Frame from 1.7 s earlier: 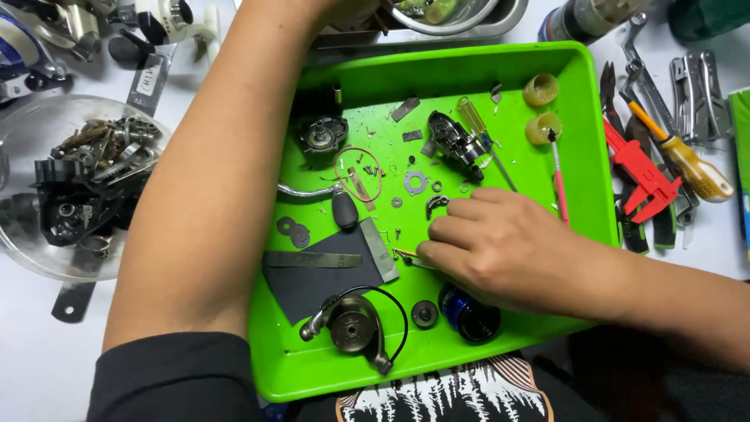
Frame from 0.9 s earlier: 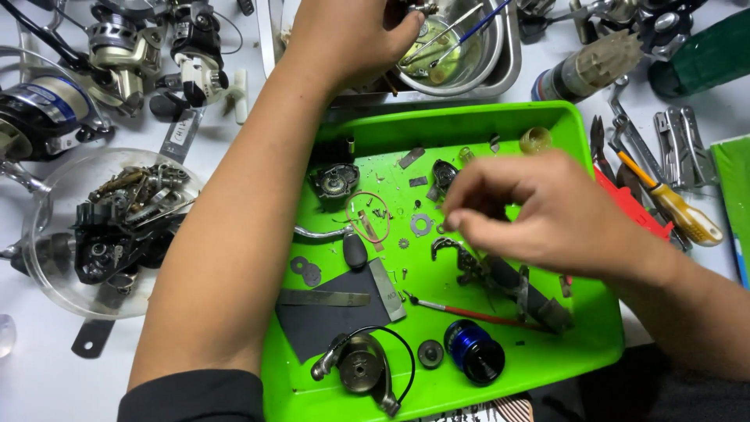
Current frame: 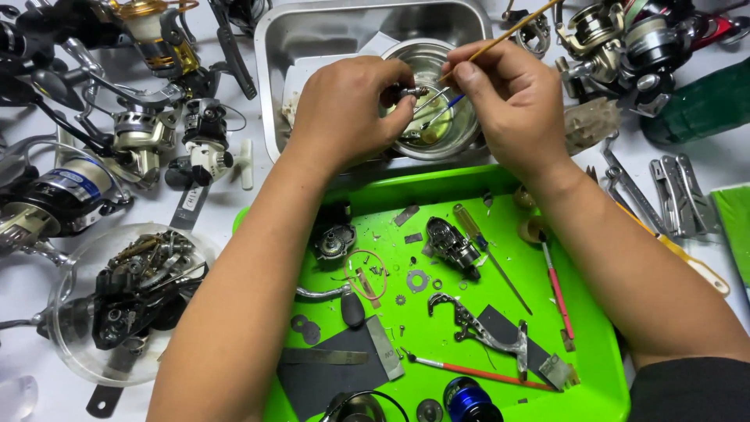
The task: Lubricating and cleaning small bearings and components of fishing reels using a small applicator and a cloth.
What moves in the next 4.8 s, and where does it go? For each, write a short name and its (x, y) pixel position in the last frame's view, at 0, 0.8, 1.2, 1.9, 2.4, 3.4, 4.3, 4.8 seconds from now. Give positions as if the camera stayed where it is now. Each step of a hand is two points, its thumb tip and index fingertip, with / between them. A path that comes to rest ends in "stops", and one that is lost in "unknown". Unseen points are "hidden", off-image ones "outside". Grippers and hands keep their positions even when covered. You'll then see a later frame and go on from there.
thin wooden applicator stick: (499, 40) (494, 40) (492, 41) (478, 74) (474, 78) (477, 82) (485, 81) (486, 78)
left hand: (408, 102)/(408, 86) (414, 104)/(413, 87) (415, 103)/(416, 84) (410, 105)/(407, 94) (411, 105)/(410, 93) (410, 104)/(410, 91) (406, 107)/(409, 102) (406, 106)/(410, 100)
right hand: (462, 65)/(452, 57) (446, 77)/(446, 71) (442, 82)/(440, 76) (438, 88)/(437, 84) (438, 97)/(436, 95) (440, 96)/(436, 95) (445, 89)/(438, 90) (444, 92)/(441, 90)

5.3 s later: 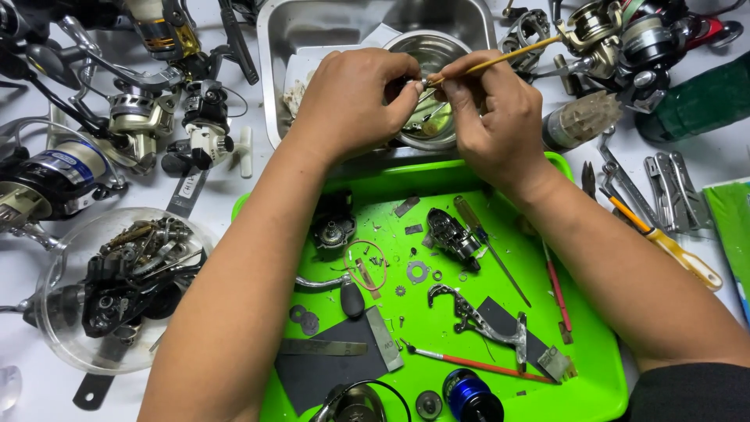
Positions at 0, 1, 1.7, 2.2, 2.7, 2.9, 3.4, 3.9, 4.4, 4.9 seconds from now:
thin wooden applicator stick: (492, 62) (496, 58) (506, 66) (515, 47) (504, 55) (500, 59) (505, 50) (512, 46) (492, 62) (497, 56)
right hand: (450, 79)/(448, 76) (453, 81)/(450, 72) (460, 70)/(455, 66) (463, 69)/(462, 57) (456, 73)/(454, 67) (452, 73)/(448, 70) (456, 70)/(456, 63) (458, 66)/(459, 58) (446, 78)/(448, 73) (451, 74)/(450, 72)

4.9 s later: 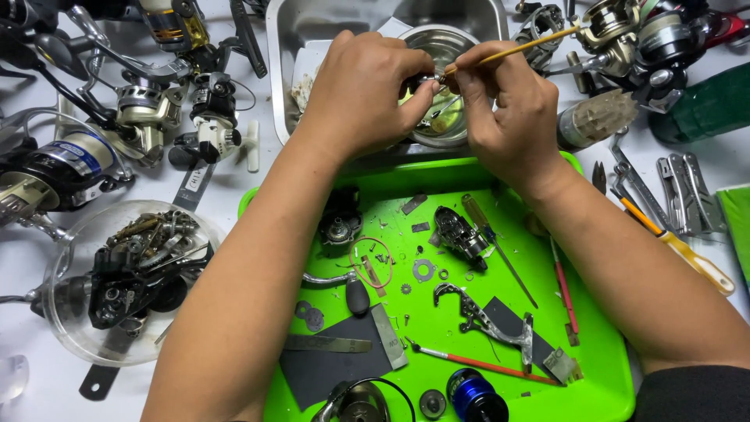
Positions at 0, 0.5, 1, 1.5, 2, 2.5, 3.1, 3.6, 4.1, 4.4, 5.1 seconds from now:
thin wooden applicator stick: (511, 50) (508, 53) (516, 53) (509, 54) (519, 58) (512, 61) (520, 58) (521, 56) (513, 59) (517, 61) (458, 75)
small metal pinion and bearing assembly: (431, 80) (429, 79) (435, 77) (435, 75) (438, 72) (438, 73) (438, 68) (437, 67) (437, 71) (434, 70) (424, 64)
left hand: (431, 85)/(423, 84) (432, 85)/(425, 82) (432, 84)/(425, 82) (431, 81)/(427, 82) (432, 81)/(429, 90) (433, 80)/(433, 87) (433, 77)/(426, 90) (431, 79)/(425, 89) (431, 78)/(424, 93) (427, 75)/(416, 94) (418, 66)/(407, 86)
right hand: (462, 69)/(461, 67) (463, 70)/(460, 67) (466, 68)/(466, 64) (462, 70)/(460, 68) (467, 70)/(462, 67) (463, 74)/(459, 68) (469, 65)/(466, 62) (469, 63)/(466, 58) (467, 70)/(462, 65) (467, 68)/(463, 63) (431, 108)/(445, 104)

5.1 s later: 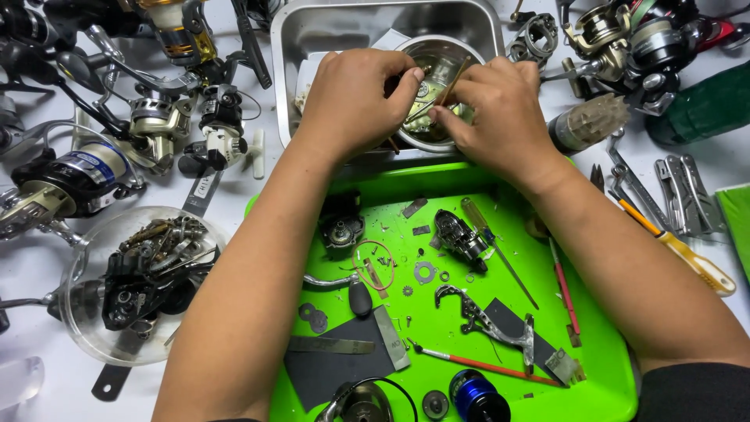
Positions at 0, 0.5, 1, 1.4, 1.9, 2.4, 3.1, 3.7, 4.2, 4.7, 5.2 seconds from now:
thin wooden applicator stick: (455, 82) (506, 61) (500, 72) (496, 75) (511, 67) (507, 69) (516, 70) (488, 91) (491, 85) stops
small metal pinion and bearing assembly: (421, 73) (425, 71) (427, 74) (427, 73) (425, 74) (426, 76) (427, 73) (435, 89) (440, 85) (428, 85) (431, 85)
left hand: (415, 74)/(405, 94) (417, 75)/(404, 96) (422, 79)/(417, 90) (421, 77)/(414, 90) (418, 80)/(411, 89) (420, 78)/(412, 95) (419, 73)/(399, 103) (429, 87)/(426, 115) (437, 93)/(434, 97) (438, 110)/(444, 77) (443, 105)/(439, 78)
right hand: (429, 114)/(443, 110) (465, 72)/(457, 66) (463, 74)/(455, 68) (457, 76)/(453, 71) (470, 68)/(461, 64) (468, 68)/(459, 65) (474, 63)/(467, 59) (449, 86)/(447, 78) (450, 80)/(454, 71) stops

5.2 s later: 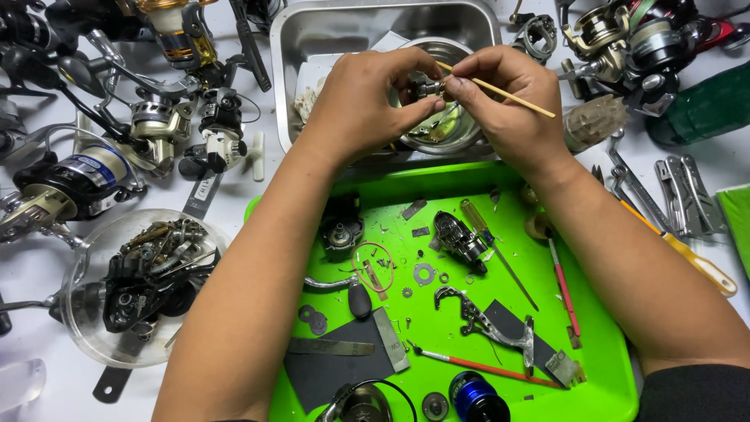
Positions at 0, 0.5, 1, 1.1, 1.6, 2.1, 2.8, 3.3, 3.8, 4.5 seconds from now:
thin wooden applicator stick: (495, 89) (516, 68) (505, 75) (503, 74) (500, 83) (518, 70) (527, 61) (520, 67) (460, 97) (468, 130)
small metal pinion and bearing assembly: (429, 87) (422, 84) (416, 79) (415, 79) (416, 77) (417, 75) (422, 76) (421, 78) (413, 58) (430, 56)
left hand: (441, 107)/(437, 80) (434, 98)/(425, 79) (430, 92)/(418, 74) (429, 92)/(419, 74) (429, 89)/(418, 71) (428, 90)/(421, 71) (429, 94)/(430, 72) (430, 95)/(431, 74) (417, 75)/(419, 54) (418, 62)/(421, 47)
right hand: (447, 82)/(455, 74) (469, 63)/(469, 50) (450, 81)/(451, 74) (449, 80)/(450, 73) (451, 79)/(453, 74) (468, 68)/(466, 62) (474, 64)/(471, 60) (470, 69)/(468, 63) (436, 114)/(433, 105) (443, 69)/(450, 57)

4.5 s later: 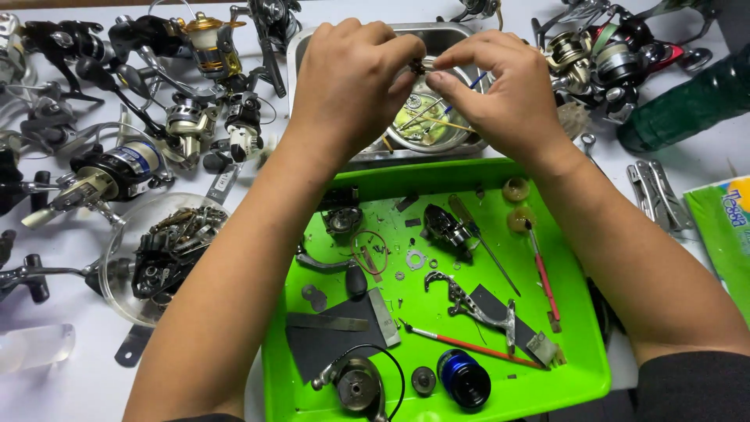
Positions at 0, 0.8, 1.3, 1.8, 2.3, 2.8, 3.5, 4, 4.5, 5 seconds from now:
small metal pinion and bearing assembly: (420, 67) (424, 89) (420, 100) (415, 107) (404, 117) (408, 122) (411, 126) stops
left hand: (410, 72)/(412, 60) (414, 93)/(422, 64) (408, 111)/(408, 83) (402, 121)/(400, 95) (389, 126)/(397, 99) (393, 124)/(402, 109) (396, 123)/(400, 119) (394, 127)/(397, 125) (394, 125)/(397, 133) (396, 126)/(396, 136)
right hand: (430, 77)/(436, 67) (434, 99)/(433, 96) (430, 110)/(430, 101) (427, 115)/(427, 115) (418, 128)/(416, 114) (411, 134)/(418, 112) (411, 134)/(416, 111) (412, 137)/(415, 116) (412, 140)/(415, 119) (410, 143)/(413, 122)

